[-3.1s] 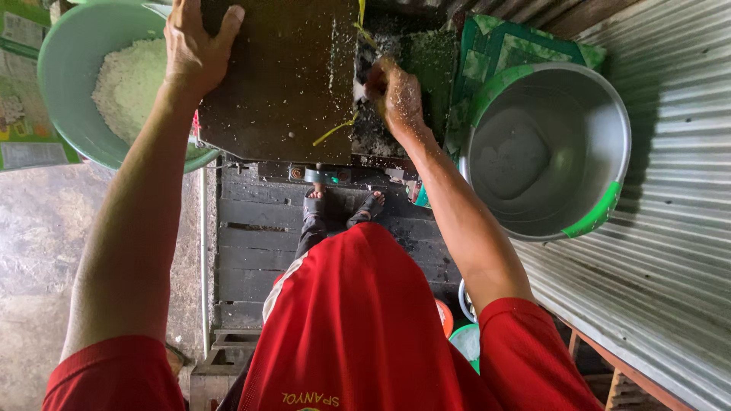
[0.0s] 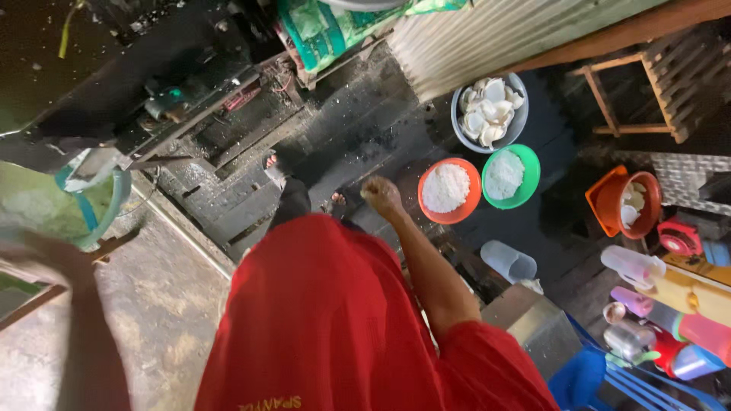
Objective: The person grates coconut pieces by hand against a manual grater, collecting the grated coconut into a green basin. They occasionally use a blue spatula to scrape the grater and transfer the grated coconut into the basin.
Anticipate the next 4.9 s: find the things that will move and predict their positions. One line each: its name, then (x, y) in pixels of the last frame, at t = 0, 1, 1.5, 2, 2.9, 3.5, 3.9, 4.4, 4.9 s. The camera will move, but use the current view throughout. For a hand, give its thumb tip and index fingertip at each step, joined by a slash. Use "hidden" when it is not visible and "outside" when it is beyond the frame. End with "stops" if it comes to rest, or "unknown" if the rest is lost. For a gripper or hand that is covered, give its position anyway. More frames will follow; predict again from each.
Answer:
blue plastic spoon: (86, 208) (86, 208) (86, 208) (86, 208) (108, 179) (106, 215) (119, 227) (184, 230) (152, 206)
left hand: (34, 213)/outside (226, 286)/(211, 292) (194, 344)/(195, 349) (227, 319)/(237, 310) (71, 271)/(63, 263) (76, 233)/(78, 215) (39, 98)/(63, 88) (52, 87)/(85, 84) (15, 139)/outside
right hand: (359, 189)/(363, 185) (329, 204)/(332, 200) (210, 205)/(208, 203) (108, 216)/(108, 211) (125, 203)/(112, 177) (119, 222)/(112, 196) (139, 250)/(146, 231) (195, 266)/(203, 248) (175, 242)/(183, 222)

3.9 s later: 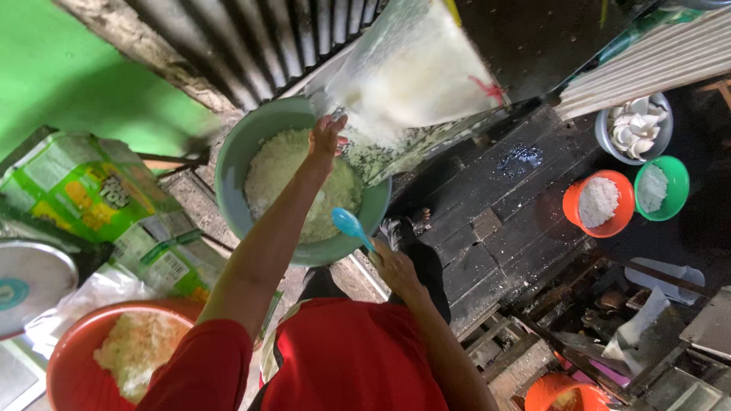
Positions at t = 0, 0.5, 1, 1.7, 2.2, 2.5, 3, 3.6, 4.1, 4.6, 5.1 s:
blue plastic spoon: (353, 228) (406, 232) (399, 205) (462, 146) (368, 192) (444, 135) (379, 177) (369, 198) (379, 148) (409, 98) (348, 172)
translucent plastic sheet flap: (411, 69) (410, 77) (388, 109) (393, 125) (385, 122) (385, 131) (387, 129) (385, 124) (394, 127) (401, 130) (403, 130)
left hand: (347, 103)/(341, 100) (352, 95)/(347, 98) (316, 140)/(274, 102) (324, 151)/(281, 110) (325, 145)/(281, 103) (321, 143)/(283, 98) (325, 140)/(287, 95) (322, 136)/(281, 92) (320, 151)/(284, 112) (328, 154)/(300, 115) (333, 155)/(301, 117)
right hand: (369, 251)/(368, 234) (416, 268)/(417, 251) (419, 238)/(417, 221) (464, 202)/(459, 182) (378, 220)/(378, 194) (436, 171)/(450, 138) (398, 212)/(397, 189) (373, 236)/(378, 207) (382, 188)/(377, 165) (402, 155)/(402, 145) (360, 203)/(359, 183)

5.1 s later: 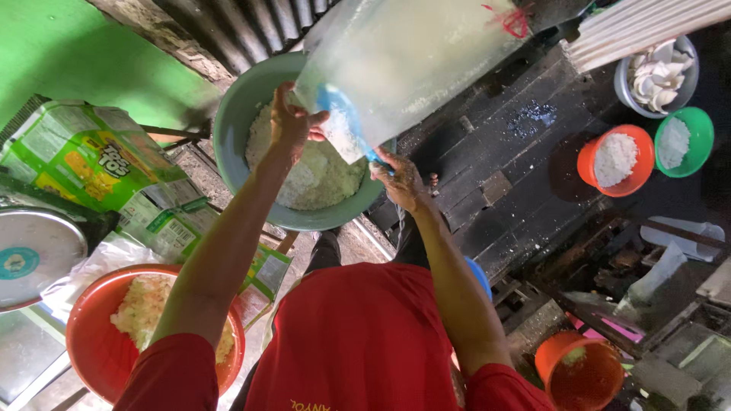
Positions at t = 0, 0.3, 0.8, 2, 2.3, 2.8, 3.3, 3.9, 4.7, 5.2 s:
blue plastic spoon: (349, 126) (350, 159) hidden hidden (333, 185) hidden hidden (358, 169) (511, 168) (605, 96)
translucent plastic sheet flap: (405, 63) (395, 64) (385, 80) (362, 101) (374, 92) (380, 90) (386, 87) (388, 78) (358, 25) hidden
left hand: (333, 108)/(297, 69) (326, 104)/(285, 65) (303, 115)/(266, 75) (304, 131)/(274, 93) (302, 129)/(274, 92) (305, 127)/(277, 90) (311, 127)/(282, 91) (322, 119)/(288, 81) (315, 45)/(265, 13) (398, 18)/outside
right hand: (365, 159)/(362, 138) (371, 197)/(366, 174) (391, 80)/(392, 75) (363, 90)/(377, 73) (318, 177)/(331, 155) (359, 93)/(372, 72) (367, 96)/(373, 82) (349, 186)/(352, 167) (493, 211)/(501, 194) (593, 156)/(607, 134)

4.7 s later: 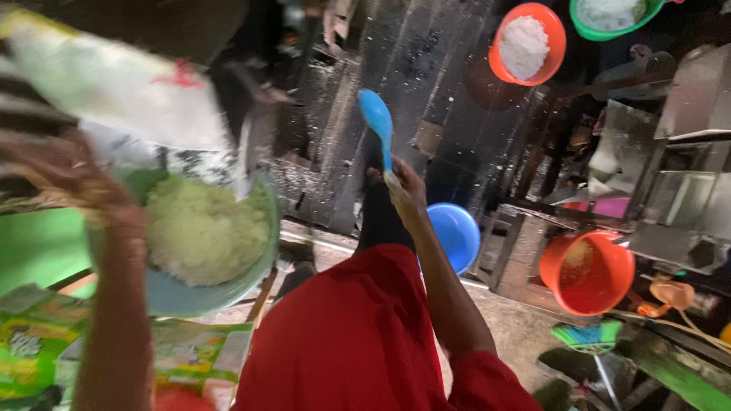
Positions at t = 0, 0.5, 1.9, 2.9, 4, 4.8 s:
blue plastic spoon: (380, 126) (411, 11) outside outside hidden hidden
left hand: (86, 139)/(17, 139) (145, 66)/(50, 77) (131, 76)/(47, 114) (100, 43)/(25, 98) (119, 56)/(47, 102) (115, 51)/(45, 100)
right hand: (387, 176)/(388, 155) (436, 74)/(438, 45) outside outside outside outside

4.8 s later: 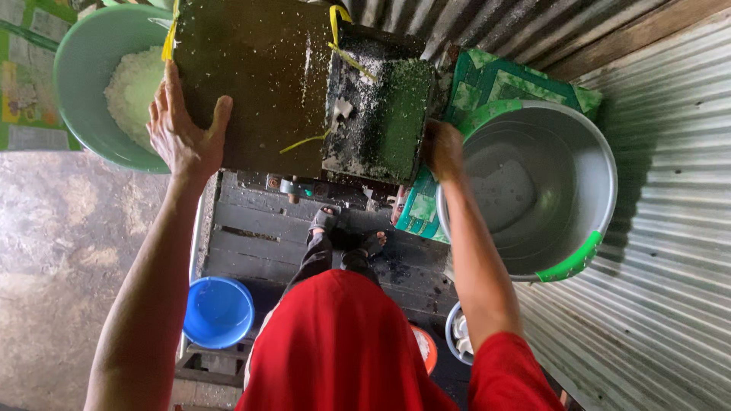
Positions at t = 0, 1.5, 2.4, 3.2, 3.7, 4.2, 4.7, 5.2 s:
blue plastic spoon: hidden hidden hidden hidden hidden hidden (504, 138) (277, 170)
left hand: (230, 102)/(164, 63) (231, 95)/(165, 52) (229, 96)/(163, 52) (230, 97)/(166, 57) (229, 83)/(162, 44) (229, 73)/(183, 50) (219, 74)/(141, 30) (213, 355)/(191, 341)
right hand: (416, 130)/(419, 127) (436, 138)/(429, 125) (428, 135)/(426, 129) (385, 117)/(384, 109) (419, 147)/(420, 136) (427, 132)/(427, 126) (500, 194)/(498, 182) (299, 222)/(296, 213)

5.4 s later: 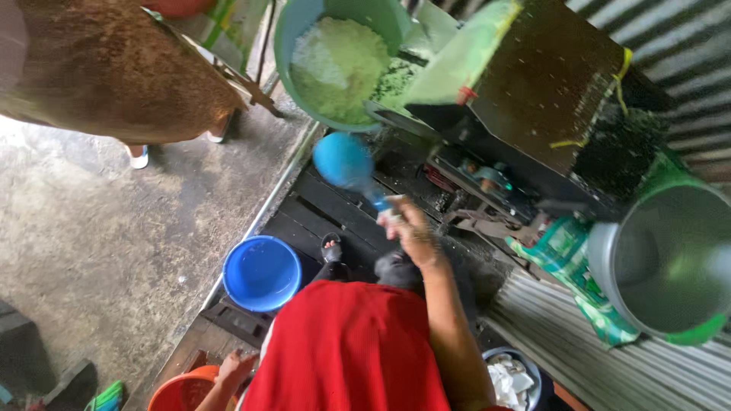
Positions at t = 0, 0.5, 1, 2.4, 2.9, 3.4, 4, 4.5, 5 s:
blue plastic spoon: (356, 175) (312, 142) (313, 118) (362, 164) (352, 215) (362, 129) (464, 146) hidden hidden
translucent plastic sheet flap: (463, 59) (463, 59) (463, 59) (463, 59) (463, 59) (417, 98) (415, 98) (420, 97) (422, 92)
left hand: (263, 344)/(240, 342) (301, 299)/(281, 296) (266, 273)/(249, 272) (393, 103)/(386, 92) (413, 116)/(419, 129) (362, 96)/(363, 84) (352, 103)/(352, 92) (348, 107)/(347, 97) (346, 102)/(347, 93)
right hand: (389, 212)/(383, 201) (355, 169)/(348, 166) (340, 155)/(336, 151) (359, 186)/(373, 177) (338, 232)/(345, 239) (337, 138)/(334, 135) (428, 128)/(427, 134) (448, 126)/(448, 130) (340, 109)/(341, 113)

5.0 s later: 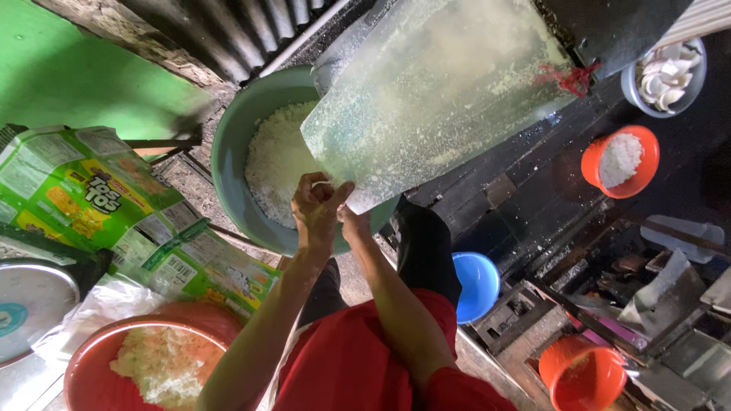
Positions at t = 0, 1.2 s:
right hand: (333, 185)/(332, 182) (407, 49)/(404, 45)

